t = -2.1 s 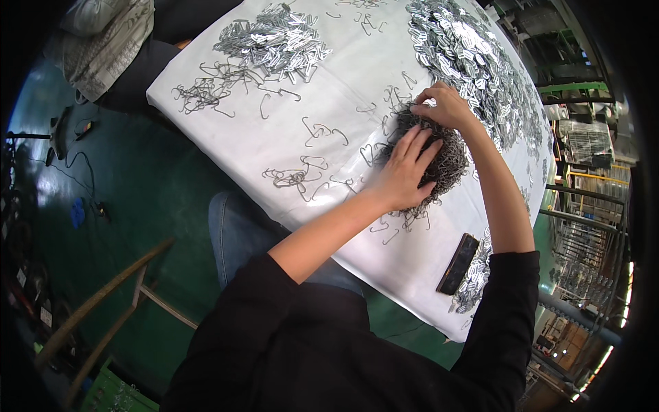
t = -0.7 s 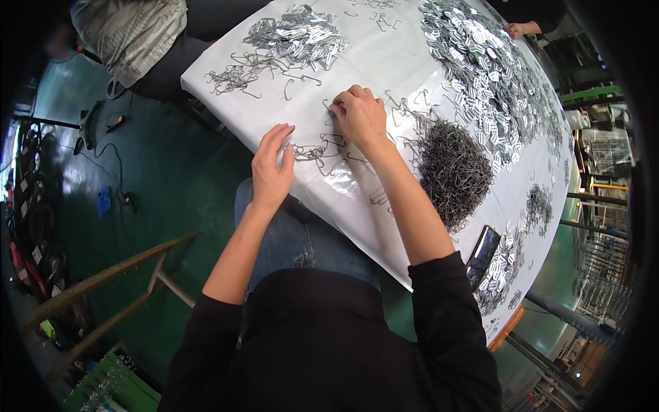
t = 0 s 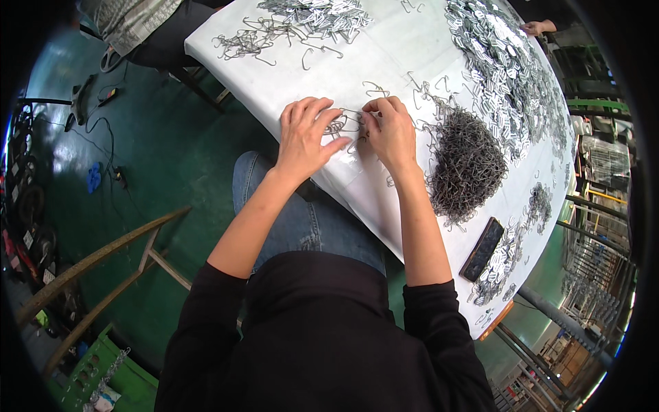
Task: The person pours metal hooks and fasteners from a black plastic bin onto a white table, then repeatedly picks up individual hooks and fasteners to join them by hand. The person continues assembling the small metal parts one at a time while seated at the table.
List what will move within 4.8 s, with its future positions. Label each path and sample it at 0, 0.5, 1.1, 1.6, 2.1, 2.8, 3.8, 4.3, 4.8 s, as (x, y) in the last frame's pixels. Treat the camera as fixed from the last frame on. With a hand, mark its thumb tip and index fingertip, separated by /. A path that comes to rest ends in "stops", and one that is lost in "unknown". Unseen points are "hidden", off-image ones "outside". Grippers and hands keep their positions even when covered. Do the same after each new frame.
small bunch of wire hooks: (335, 124) (309, 103) stops
left hand: (341, 135)/(336, 112) (286, 90)/(299, 71) (287, 107)/(298, 88) (341, 111)/(319, 77) (306, 69)/(299, 61) (337, 99)/(327, 70) (367, 157)/(365, 152) (352, 141)/(356, 128) (382, 153)/(388, 123)
right hand: (366, 115)/(369, 111) (373, 115)/(376, 110) (353, 104)/(353, 103) (402, 122)/(405, 118) (329, 47)/(331, 47) (386, 96)/(389, 91) (432, 148)/(436, 138) (402, 147)/(407, 147) (418, 185)/(421, 181)

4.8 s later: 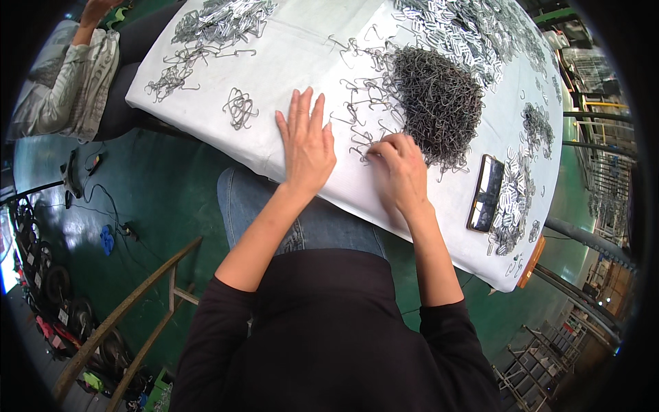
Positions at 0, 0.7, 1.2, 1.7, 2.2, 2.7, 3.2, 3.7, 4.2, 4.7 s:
left hand: (330, 127)/(324, 96) (307, 112)/(308, 87) (377, 69)/(376, 51) (442, 62)/(442, 59) (433, 47)/(436, 46) (342, 51)/(353, 55) (283, 111)/(297, 110) (269, 143)/(282, 137) (271, 135)/(283, 134) (281, 73)/(286, 65)
right hand: (383, 147)/(384, 141) (361, 149)/(358, 145) (380, 152)/(385, 147) (474, 68)/(467, 66) (451, 40)/(445, 31) (458, 53)/(457, 49) (460, 53)/(457, 49) (459, 53)/(460, 52) (454, 53)/(454, 49) (477, 45)/(478, 44)

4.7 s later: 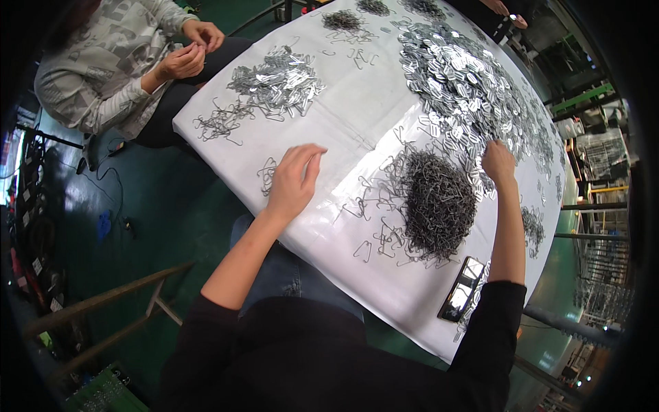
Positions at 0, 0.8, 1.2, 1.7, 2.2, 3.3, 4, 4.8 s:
handful of flat silver fasteners: (297, 90) (297, 90) (307, 92) (334, 129) (334, 137) stops
chain of linked hooks and fasteners: hidden hidden hidden hidden hidden (353, 209) (340, 217) (371, 224)
left hand: (314, 159)/(319, 152) (271, 111)/(263, 102) (326, 94)/(318, 82) (344, 161)/(346, 139) (322, 188)/(326, 173) (335, 191)/(334, 187) (331, 214)/(336, 213) (337, 198)/(341, 194)
right hand: (487, 152)/(489, 151) (385, 224)/(390, 219) (386, 235)/(391, 229) (392, 224)/(395, 220) (393, 138)/(399, 139) (359, 204)/(356, 201) (351, 209)/(346, 208) (379, 220)/(378, 216)

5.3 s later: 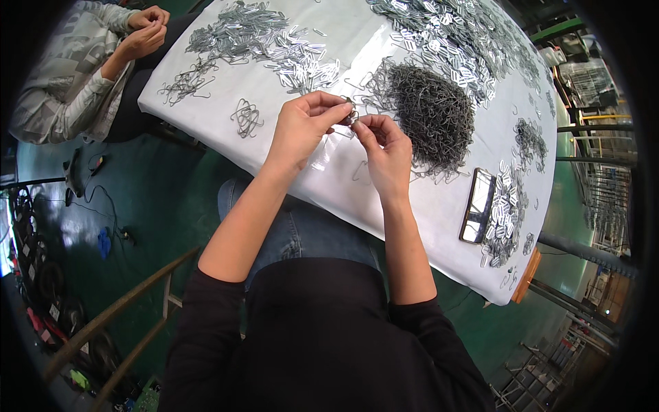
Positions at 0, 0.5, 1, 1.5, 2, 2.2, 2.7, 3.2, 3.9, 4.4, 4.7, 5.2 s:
chain of linked hooks and fasteners: (351, 115) (344, 111) (309, 108) (327, 123) (345, 120) (349, 118) (365, 112) (346, 118) (334, 96) (331, 107) (346, 106) (365, 87)
left hand: (348, 108)/(346, 107) (341, 99)/(339, 97) (306, 105)/(305, 100) (322, 124)/(322, 117) (337, 122)/(333, 116) (338, 124)/(335, 118) (313, 102)/(300, 99) (340, 91)/(339, 91) (332, 88)/(330, 84) (327, 98)/(329, 94) (336, 101)/(333, 88) (294, 88)/(291, 83)
right hand: (357, 126)/(358, 125) (349, 121)/(355, 116) (354, 159)/(362, 157) (338, 115)/(337, 114) (350, 113)/(349, 112) (356, 109)/(355, 108) (372, 108)/(370, 107) (351, 118)/(350, 118) (372, 166)/(379, 166) (357, 98)/(355, 98) (359, 80)/(357, 83) (379, 71)/(381, 69)

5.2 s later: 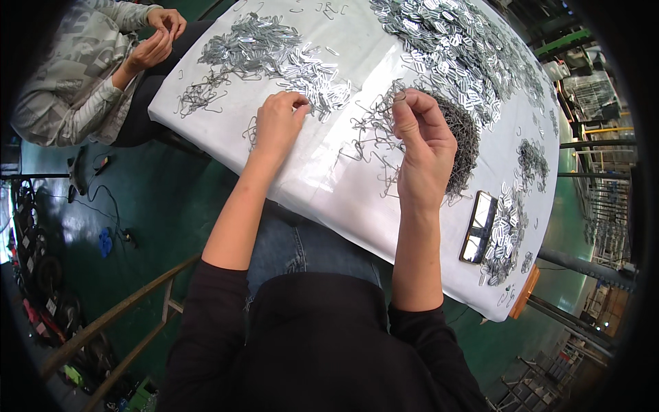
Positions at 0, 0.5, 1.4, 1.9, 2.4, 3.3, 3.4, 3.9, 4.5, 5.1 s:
chain of linked hooks and fasteners: (379, 118) (374, 126) (342, 89) (343, 109) (357, 102) (379, 108) (368, 103) (351, 104) (313, 69) (323, 68)
left hand: (305, 108)/(302, 102) (336, 94)/(335, 88) (345, 70)/(343, 65) (340, 87)/(343, 73) (295, 66)/(290, 53) (326, 65)/(325, 61) (338, 51)/(340, 44) (371, 35)/(365, 26) (319, 24)/(319, 13) (324, 36)/(328, 16)
right hand: (393, 104)/(395, 101) (387, 112)/(389, 110) (361, 106)/(367, 103) (377, 73)/(364, 75) (397, 62)/(387, 60) (401, 77)/(397, 73) (388, 74)/(384, 71) (365, 68)/(368, 62) (356, 93)/(360, 96) (369, 2)/(356, 4)

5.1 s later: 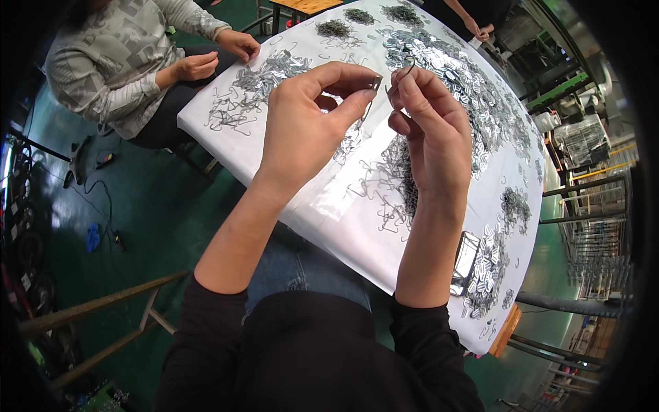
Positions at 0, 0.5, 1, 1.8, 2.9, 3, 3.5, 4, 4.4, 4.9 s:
chain of linked hooks and fasteners: (364, 116) (374, 135) (353, 192) (255, 241) (275, 243) (278, 243) (285, 236) (297, 236) (304, 238) (302, 233)
left hand: (368, 94)/(372, 79) (328, 95)/(329, 87) (337, 150)/(334, 148) (244, 235)/(244, 225) (268, 243)/(268, 235) (272, 243)/(272, 235) (278, 241)/(277, 230) (289, 158)/(288, 154) (307, 132)/(306, 130) (296, 222)/(295, 216)
right hand: (404, 78)/(393, 76) (428, 84)/(412, 71) (418, 162)/(388, 130) (259, 248)/(259, 243) (335, 195)/(332, 202) (320, 206)/(317, 211) (287, 227)/(290, 226) (301, 235)/(304, 234) (307, 239)/(311, 236) (306, 238)/(310, 237)

